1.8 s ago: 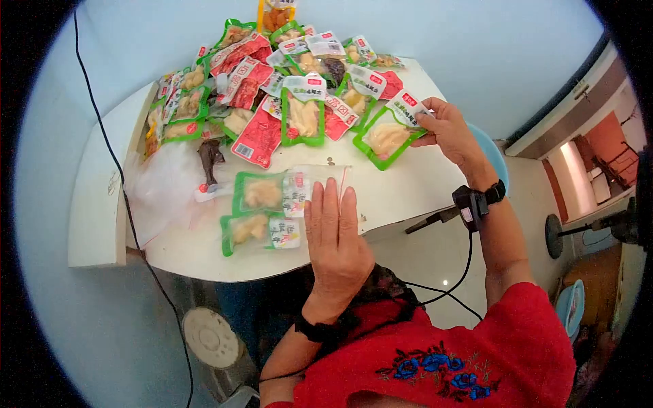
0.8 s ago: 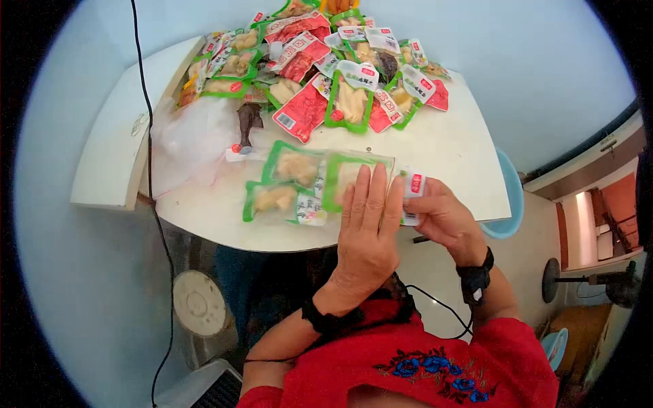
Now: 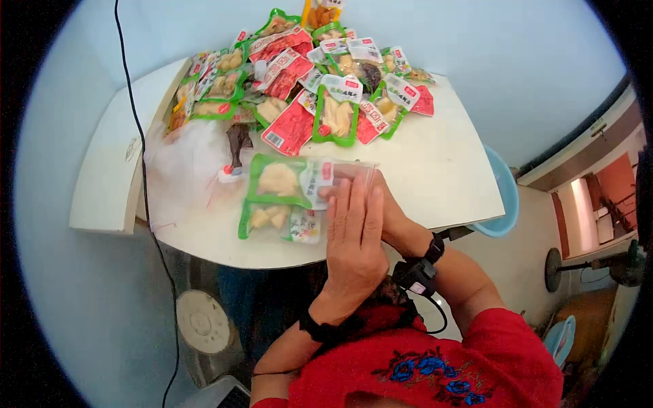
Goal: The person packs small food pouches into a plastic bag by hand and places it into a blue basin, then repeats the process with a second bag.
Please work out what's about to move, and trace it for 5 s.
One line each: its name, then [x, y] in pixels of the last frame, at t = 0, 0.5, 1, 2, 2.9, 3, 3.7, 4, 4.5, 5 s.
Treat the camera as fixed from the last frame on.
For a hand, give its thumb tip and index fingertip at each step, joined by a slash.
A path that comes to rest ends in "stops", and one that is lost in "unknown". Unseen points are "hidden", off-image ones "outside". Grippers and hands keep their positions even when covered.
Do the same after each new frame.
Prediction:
red and white food pouch: [369, 121] [369, 121] [365, 125] [422, 211] [290, 206] [290, 208] [291, 214] [293, 221] [275, 210] [278, 209]
right hand: [347, 190]/[338, 187] [389, 139]/[389, 141] [365, 135]/[385, 119] [439, 204]/[434, 192] [342, 211]/[329, 191] [338, 212]/[324, 191] [347, 213]/[332, 193] [351, 205]/[337, 187] [330, 211]/[325, 197] [395, 194]/[385, 177]

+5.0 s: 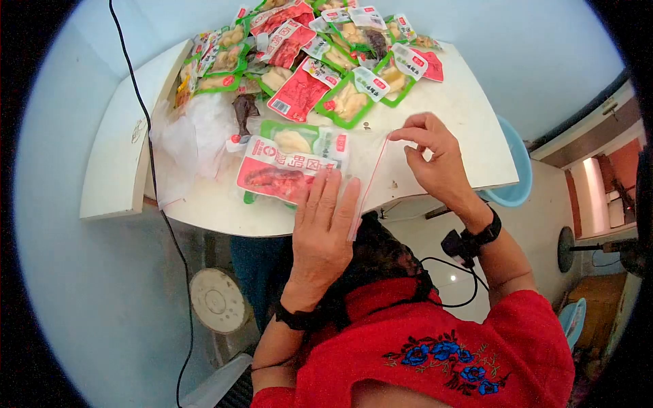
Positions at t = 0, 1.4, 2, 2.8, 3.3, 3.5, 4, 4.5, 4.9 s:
clear zip bag with food pouches: [311, 173] [361, 311] [388, 306] [382, 312] [389, 313] [397, 307] [400, 307] [393, 308] [409, 308]
red and white food pouch: [286, 171] [347, 322] [390, 308] [368, 319] [379, 317] [379, 317] [379, 316] [379, 316] [382, 309]
left hand: [352, 215]/[352, 180] [308, 309]/[316, 297] [364, 297]/[362, 293] [334, 308]/[330, 307] [358, 307]/[350, 300] [383, 300]/[379, 294] [380, 303]/[375, 301] [346, 312]/[339, 302] [389, 304]/[385, 301]
right hand: [405, 154]/[394, 136] [405, 275]/[407, 272] [411, 278]/[414, 276] [417, 284]/[418, 280] [420, 282]/[421, 276] [421, 284]/[421, 278] [432, 276]/[437, 274] [443, 275]/[448, 273] [443, 289]/[439, 262]

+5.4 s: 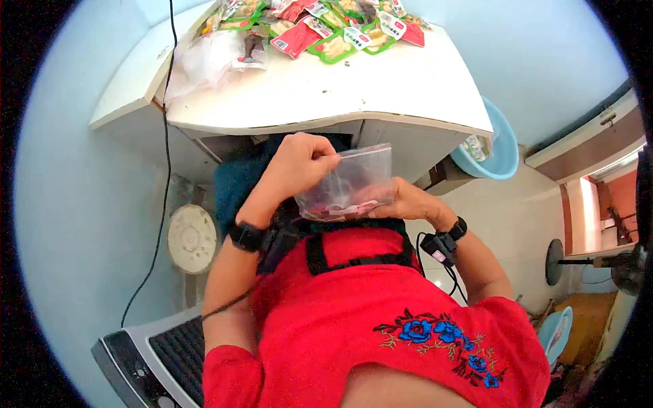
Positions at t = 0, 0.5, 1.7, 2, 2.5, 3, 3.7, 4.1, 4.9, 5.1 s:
clear zip bag with food pouches: [347, 186] [351, 199] [407, 156] [424, 152] [535, 130] [488, 144] [483, 135] hidden hidden hidden
left hand: [335, 161]/[327, 163] [341, 192]/[340, 189] [366, 154]/[375, 149] [391, 145]/[399, 140] [378, 87]/[377, 79] [370, 95]/[371, 82] [370, 101]/[373, 81] [375, 100]/[371, 80] [230, 89]/[227, 83] [231, 90]/[228, 81]
right hand: [370, 220]/[355, 206] [382, 210]/[378, 166] [453, 167]/[423, 143] [453, 168]/[438, 138] [539, 138]/[540, 131] [498, 152]/[492, 151] [482, 152]/[484, 153] [483, 158]/[486, 154] [225, 37]/[237, 36] [200, 57]/[223, 57]

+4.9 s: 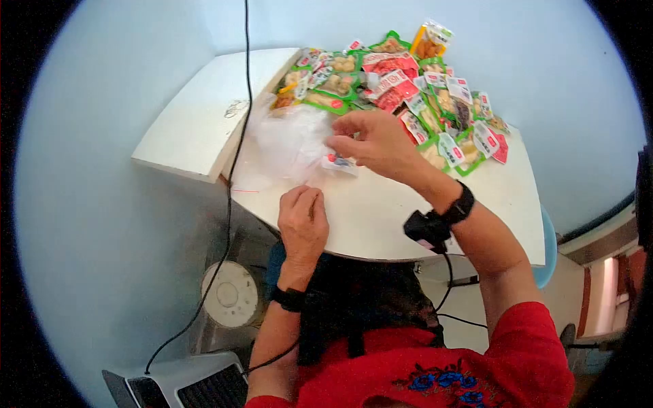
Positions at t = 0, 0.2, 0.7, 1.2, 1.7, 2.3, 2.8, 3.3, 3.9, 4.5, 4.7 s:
empty clear zip bag: hidden [287, 134] [331, 100] [411, 86] [420, 129] [413, 151] [395, 173] [390, 167] [367, 172] [364, 184] [365, 184]
bunch of clear plastic bags: [286, 143] [286, 143] [285, 146] [298, 121] [290, 124] [295, 128] stops
left hand: [318, 199]/[316, 191] [320, 200]/[318, 189] [320, 199]/[318, 166] [332, 184]/[331, 143] [297, 150]/[293, 121] [347, 140]/[344, 133] [340, 167]/[345, 169] [340, 175]/[338, 174] [279, 162]/[292, 169] [298, 173]/[294, 167] [313, 193]/[310, 189]
right hand: [329, 144]/[339, 138] [288, 150]/[314, 153] [371, 81]/[358, 87] [461, 93]/[446, 83] [455, 99]/[437, 89] [442, 105]/[423, 92] [424, 118]/[408, 117] [414, 115]/[411, 119] [408, 119]/[408, 130] [405, 133]/[412, 145] [401, 136]/[410, 146]

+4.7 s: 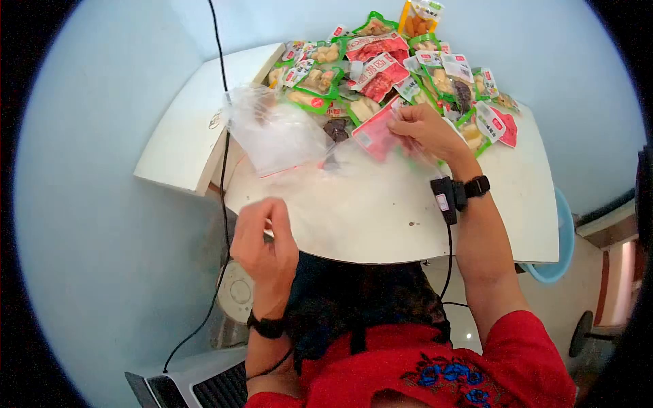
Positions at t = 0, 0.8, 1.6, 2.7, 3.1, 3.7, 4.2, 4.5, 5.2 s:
empty clear zip bag: [352, 184] [355, 189] [400, 175] [403, 169] [381, 189] [392, 188] [393, 202] [389, 195] [387, 191]
bunch of clear plastic bags: [273, 133] [273, 133] [273, 133] [273, 133] [273, 133] [273, 133] [273, 133] [272, 119] [258, 122]
left hand: [284, 206]/[282, 203] [367, 293]/[367, 291] [367, 263]/[365, 263] [375, 224]/[371, 223] [387, 267]/[386, 260] [363, 189]/[353, 170] [367, 192]/[361, 170] [304, 149]/[288, 118] [280, 143]/[268, 115]
right hand: [390, 127]/[401, 138] [389, 119]/[396, 123] [440, 119]/[445, 127] [430, 133]/[433, 135] [425, 127]/[427, 139] [424, 126]/[426, 135] [421, 138]/[426, 146] stops

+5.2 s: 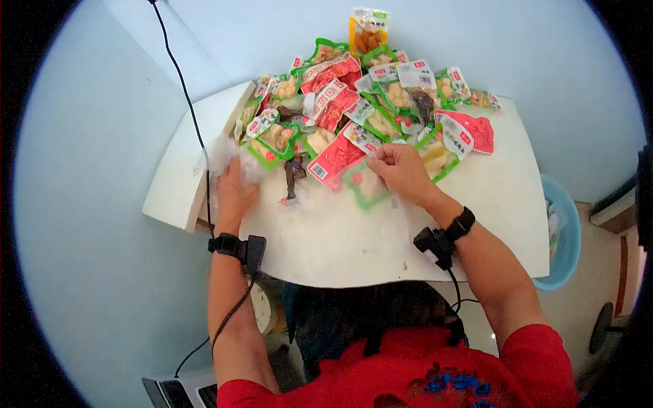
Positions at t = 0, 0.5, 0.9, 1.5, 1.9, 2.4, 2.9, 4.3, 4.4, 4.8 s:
empty clear zip bag: [342, 219] [345, 211] [344, 214] [317, 226] [306, 227] [305, 230] [322, 230] [304, 227] stops
left hand: [251, 181]/[238, 157] [293, 206]/[278, 200] [285, 217]/[278, 216] [260, 214]/[255, 206] [365, 226]/[354, 227] [358, 222]/[351, 224] [313, 218]/[312, 221] [324, 250]/[336, 222] [321, 251]/[333, 222] [317, 243]/[310, 208]
right hand: [371, 163]/[379, 170] [367, 158]/[372, 167] [364, 159]/[368, 169] [354, 180]/[364, 194] [346, 184]/[360, 197] [342, 184]/[362, 199] [344, 207]/[360, 201] [341, 219]/[322, 202] [341, 219]/[323, 207] [342, 229]/[332, 226]

